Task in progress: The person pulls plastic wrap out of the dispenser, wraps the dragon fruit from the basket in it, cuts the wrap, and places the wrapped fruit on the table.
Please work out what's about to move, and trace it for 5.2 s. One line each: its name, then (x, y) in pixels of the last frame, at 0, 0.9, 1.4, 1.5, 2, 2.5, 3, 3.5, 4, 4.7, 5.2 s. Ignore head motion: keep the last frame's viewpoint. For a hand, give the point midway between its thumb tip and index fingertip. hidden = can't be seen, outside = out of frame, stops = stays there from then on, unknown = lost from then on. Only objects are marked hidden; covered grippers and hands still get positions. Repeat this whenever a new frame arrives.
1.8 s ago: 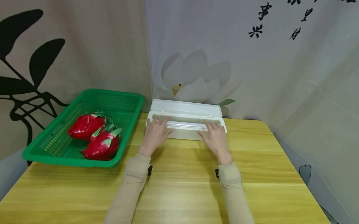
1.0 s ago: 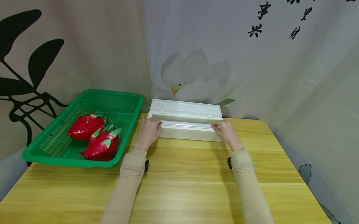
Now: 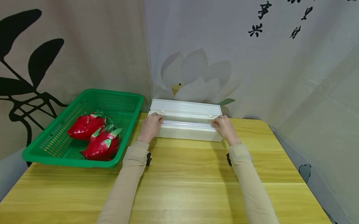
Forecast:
clear plastic wrap sheet: (187, 123) (188, 122) (189, 120) (189, 120) (189, 119) (190, 117) (190, 115) (191, 114) (191, 112) (192, 110) (192, 108)
left hand: (160, 120) (162, 115) (161, 113) (161, 113) (161, 110) (161, 107) (160, 104) (160, 101) (161, 98) (161, 94) (161, 91)
right hand: (209, 124) (211, 119) (212, 117) (212, 116) (213, 114) (215, 111) (216, 108) (218, 106) (219, 103) (221, 99) (223, 97)

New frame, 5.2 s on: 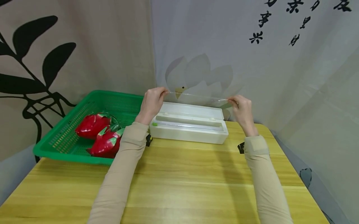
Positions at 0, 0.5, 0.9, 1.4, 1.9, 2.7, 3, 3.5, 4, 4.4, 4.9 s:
clear plastic wrap sheet: (195, 110) (195, 108) (195, 107) (195, 106) (195, 104) (196, 102) (196, 101) (198, 101) (199, 100) (198, 98) (192, 90)
left hand: (165, 93) (166, 90) (165, 88) (165, 85) (165, 83) (165, 78) (165, 76) (166, 74) (166, 71) (166, 68) (162, 59)
right hand: (224, 100) (227, 97) (227, 95) (228, 92) (229, 89) (232, 84) (232, 82) (236, 79) (237, 75) (239, 73) (234, 67)

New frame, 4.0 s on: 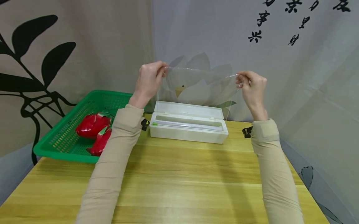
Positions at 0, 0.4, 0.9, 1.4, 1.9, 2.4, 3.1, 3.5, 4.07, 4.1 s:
clear plastic wrap sheet: (196, 97) (196, 95) (192, 88) (194, 90) (195, 89) (196, 91) (199, 114) (199, 142) (192, 168) (192, 169)
left hand: (164, 68) (164, 65) (160, 56) (162, 57) (163, 53) (163, 58) (161, 106) (151, 154) (147, 198) (148, 200)
right hand: (234, 74) (236, 71) (231, 66) (235, 64) (238, 60) (240, 67) (260, 120) (255, 161) (237, 197) (236, 198)

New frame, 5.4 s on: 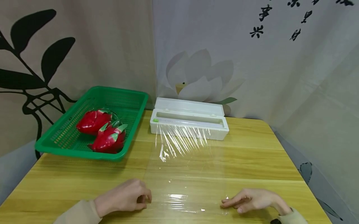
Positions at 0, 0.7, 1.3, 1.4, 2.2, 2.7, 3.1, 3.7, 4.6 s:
red dragon fruit with green tips: (109, 139) (109, 139) (109, 139) (109, 139) (109, 139) (111, 137) (111, 138) (112, 134) (128, 113)
left hand: (145, 205) (149, 205) (145, 203) (143, 199) (123, 132) (120, 137) (120, 137) (119, 132) (131, 118)
right hand: (227, 207) (213, 189) (211, 194) stops

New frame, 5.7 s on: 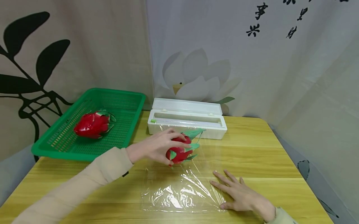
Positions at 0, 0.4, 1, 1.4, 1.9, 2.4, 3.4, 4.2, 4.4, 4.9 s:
clear plastic wrap sheet: (183, 170) (183, 170) (183, 170) (183, 170) (183, 170) (186, 181) (186, 173) (188, 156) stops
red dragon fruit with green tips: (179, 149) (186, 161) stops
left hand: (178, 157) (184, 168) (186, 172) (185, 169) (160, 172) (145, 206) (152, 175) (168, 153) (170, 156) (172, 163)
right hand: (211, 193) (210, 193) (210, 193) (213, 193) (223, 186) (219, 204) (216, 178) (202, 160) (198, 160) (194, 173)

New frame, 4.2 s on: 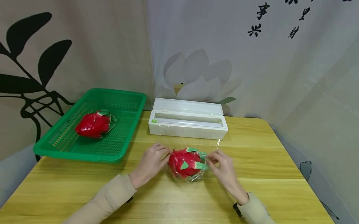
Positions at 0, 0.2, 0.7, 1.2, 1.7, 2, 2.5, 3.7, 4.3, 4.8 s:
clear plastic wrap sheet: (188, 157) (188, 156) (188, 156) (188, 153) (188, 149) (188, 147) (188, 145) (188, 140) stops
red dragon fruit with green tips: (187, 164) (187, 163) (186, 163) (185, 159) (184, 154) (184, 152) (185, 149) (186, 141) (186, 140) (185, 144)
left hand: (168, 154) (170, 156) (172, 164) (174, 159) (174, 151) (172, 147) (176, 145) (177, 141) (177, 137) (176, 142)
right hand: (203, 161) (199, 160) (194, 174) (193, 166) (190, 157) (188, 153) (188, 150) (187, 139) (188, 137) (189, 142)

